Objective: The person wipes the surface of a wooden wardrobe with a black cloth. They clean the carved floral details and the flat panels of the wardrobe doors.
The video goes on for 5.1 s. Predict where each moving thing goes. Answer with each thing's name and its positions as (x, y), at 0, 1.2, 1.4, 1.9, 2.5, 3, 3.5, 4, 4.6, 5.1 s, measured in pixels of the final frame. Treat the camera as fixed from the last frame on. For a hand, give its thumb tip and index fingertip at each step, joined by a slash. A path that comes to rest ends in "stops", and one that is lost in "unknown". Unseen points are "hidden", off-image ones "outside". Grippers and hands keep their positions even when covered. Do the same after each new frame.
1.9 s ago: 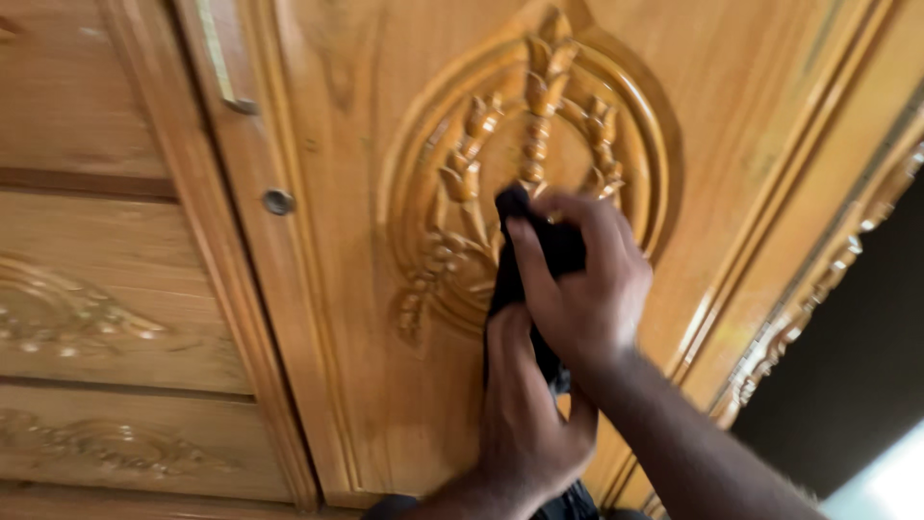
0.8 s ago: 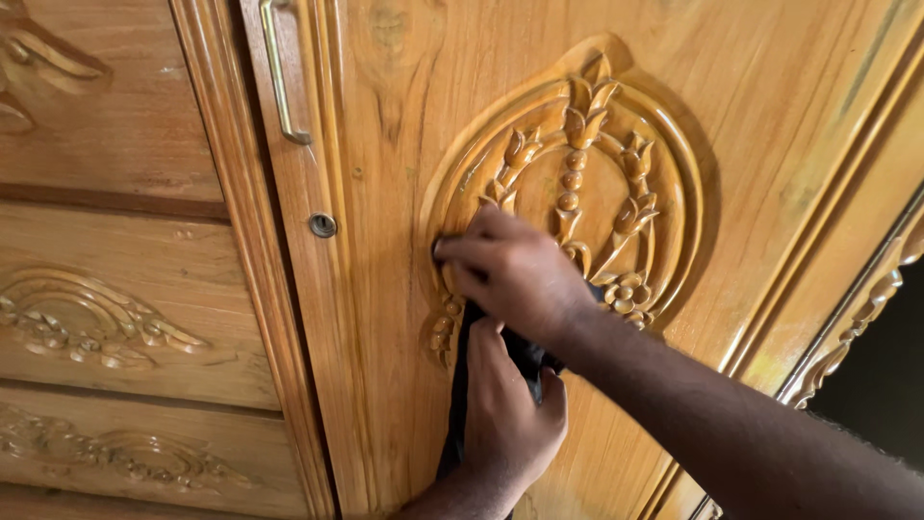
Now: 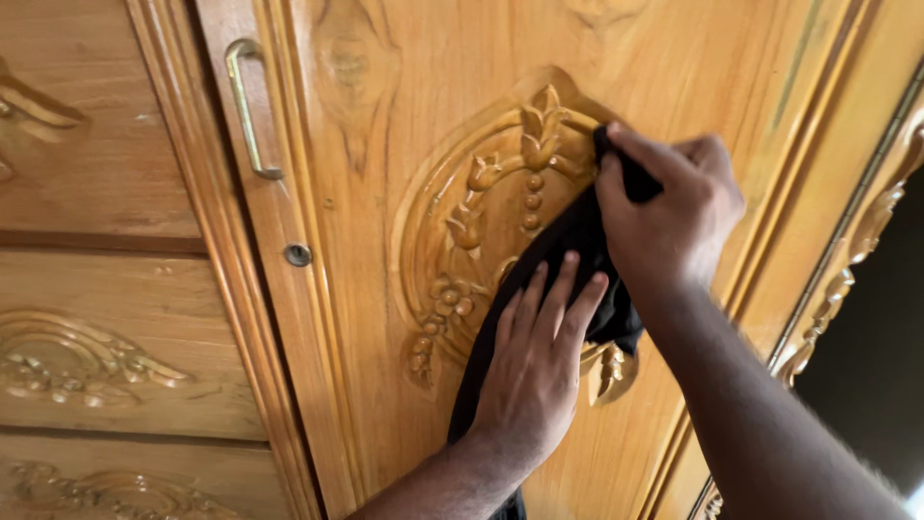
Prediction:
black cloth: (566, 248) (559, 223) (593, 255) (579, 346) (537, 197) (488, 265) (468, 296) (444, 348) (493, 251) (525, 445)
left hand: (558, 350)/(594, 277) (566, 292)/(578, 222) (565, 320)/(606, 268) (550, 397)/(584, 361) (521, 193)/(500, 151) (462, 282)/(426, 218) (427, 244)/(368, 170) (402, 247)/(362, 176) stops
right hand: (611, 161)/(623, 131) (576, 105)/(579, 76) (634, 168)/(648, 146) (624, 300)/(640, 291) (514, 173)/(573, 98) (532, 183)/(560, 116) (498, 178)/(451, 153) (428, 340)/(429, 250) (566, 159)/(550, 108) (525, 417)/(506, 386)

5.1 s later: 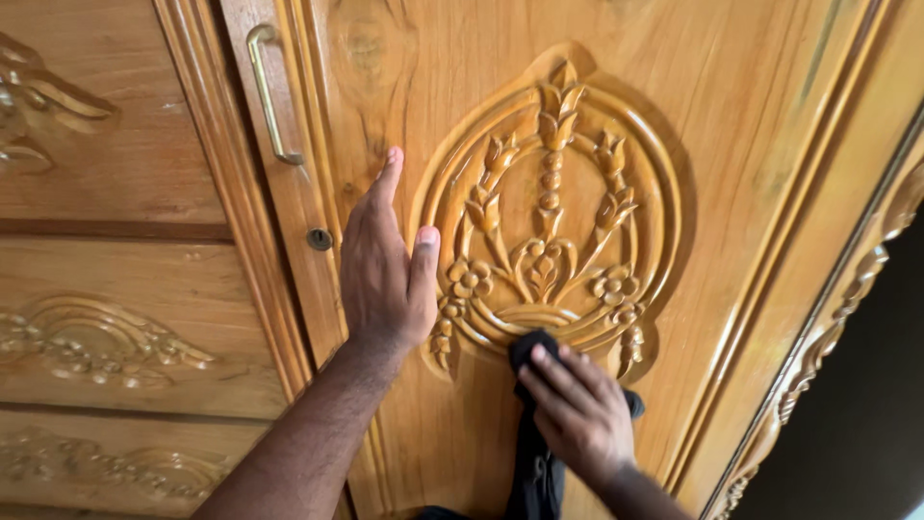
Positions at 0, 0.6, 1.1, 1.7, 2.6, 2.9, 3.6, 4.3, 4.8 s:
black cloth: (543, 426) (548, 326) (596, 322) outside outside outside outside outside outside
left hand: (426, 226)/(388, 157) (426, 222)/(386, 154) (626, 425)/(573, 360) outside outside outside outside outside outside
right hand: (543, 399)/(524, 368) (610, 268)/(624, 218) (620, 275)/(637, 222) outside unknown

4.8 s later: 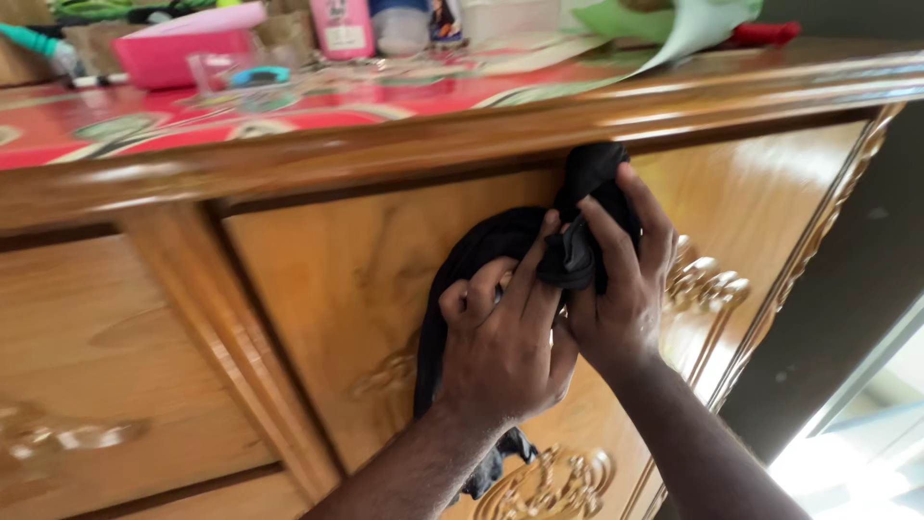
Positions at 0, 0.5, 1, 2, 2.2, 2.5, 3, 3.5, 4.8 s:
black cloth: (537, 246) (682, 226) (642, 346) (607, 401) (600, 401) (599, 399) (603, 387) (577, 347) (517, 336)
left hand: (555, 322)/(561, 244) (720, 290)/(749, 244) (656, 401)/(689, 367) (591, 444)/(611, 424) (596, 440)/(605, 423) (587, 436)/(594, 422) (549, 416)/(566, 419) (525, 353)/(536, 376) (460, 340)/(475, 370)
right hand: (576, 240)/(586, 203) (750, 232)/(770, 216) (697, 355)/(719, 326) (652, 383)/(654, 386) (641, 382)/(640, 385) (633, 382)/(642, 385) (645, 361)/(622, 349) (639, 356)/(669, 357) (577, 338)/(553, 332)

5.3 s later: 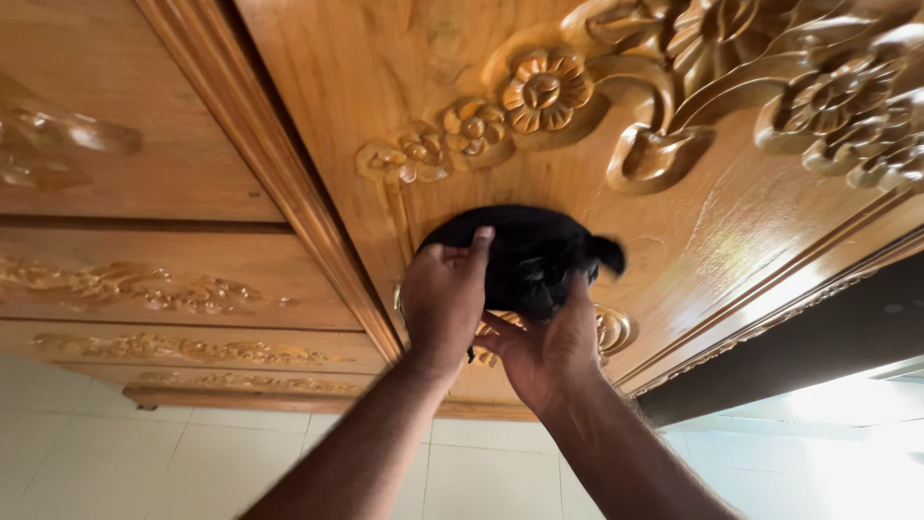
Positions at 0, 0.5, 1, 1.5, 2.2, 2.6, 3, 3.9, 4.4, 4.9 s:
black cloth: (523, 257) (497, 267) (463, 315) (456, 308) (441, 297) (451, 322) (451, 351) (430, 306) (665, 322) (641, 286)
left hand: (487, 235)/(475, 266) (349, 43)/(329, 34) (356, 39)/(333, 33) (350, 44)/(338, 29) (363, 66)/(344, 51) (368, 69)/(348, 58) (365, 81)/(349, 67) (359, 76)/(339, 66) (358, 73)/(346, 76) (354, 72)/(334, 75)
right hand: (578, 259)/(523, 254) (560, 243)/(511, 234) (501, 309)/(474, 296) (489, 307)/(461, 289) (484, 293)/(449, 278) (491, 317)/(462, 305) (477, 343)/(444, 330) (457, 291)/(429, 271) (739, 320)/(697, 295) (698, 263)/(672, 244)

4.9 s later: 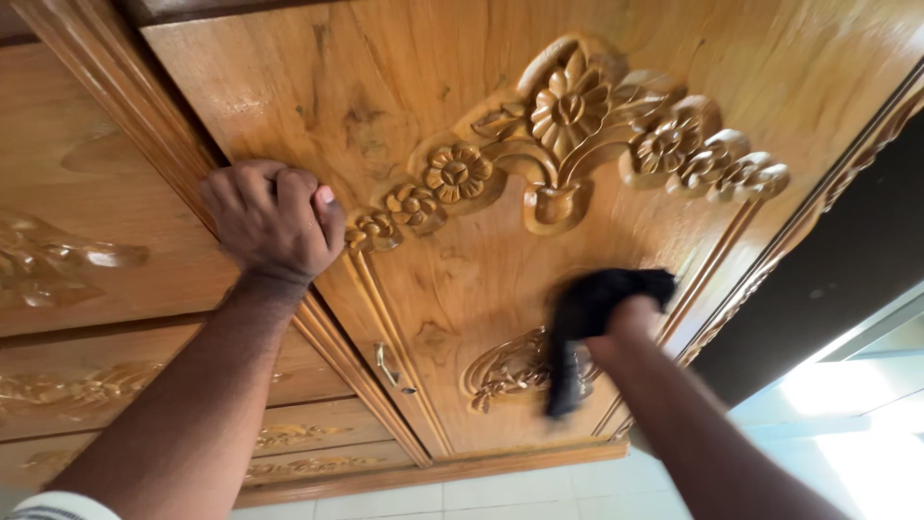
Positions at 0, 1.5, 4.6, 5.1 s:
black cloth: (595, 311) (621, 358) (537, 396) (540, 415)
left hand: (315, 184)/(300, 187) (590, 119)/(586, 121) unknown
right hand: (636, 283)/(611, 270) (669, 339)/(644, 335) (559, 376)/(536, 371) (554, 399)/(531, 389)

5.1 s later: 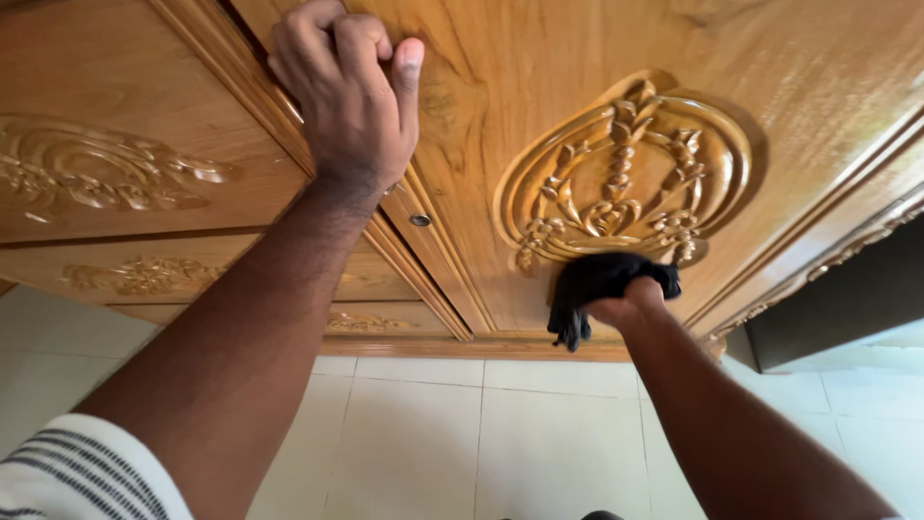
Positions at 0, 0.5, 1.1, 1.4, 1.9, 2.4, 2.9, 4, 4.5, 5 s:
black cloth: (603, 283) (586, 307) (569, 339) (562, 339) (531, 291) (524, 305) (515, 313) (513, 321) (511, 331) (499, 322)
left hand: (409, 59)/(379, 52) (445, 164)/(423, 157) (502, 230)/(493, 220) (497, 231)/(490, 221) (497, 233)/(490, 226) (496, 229)/(490, 227) (495, 230)/(490, 222) (492, 327)/(488, 331) (501, 327)/(499, 337) (495, 319)/(494, 327)
right hand: (628, 264)/(595, 248) (608, 296)/(580, 290) (592, 327)/(573, 323) (584, 327)/(566, 322) (572, 276)/(549, 267) (545, 286)/(527, 272) (526, 296)/(510, 284) (526, 318)/(502, 320) (520, 330)/(508, 333) (517, 322)/(505, 321)

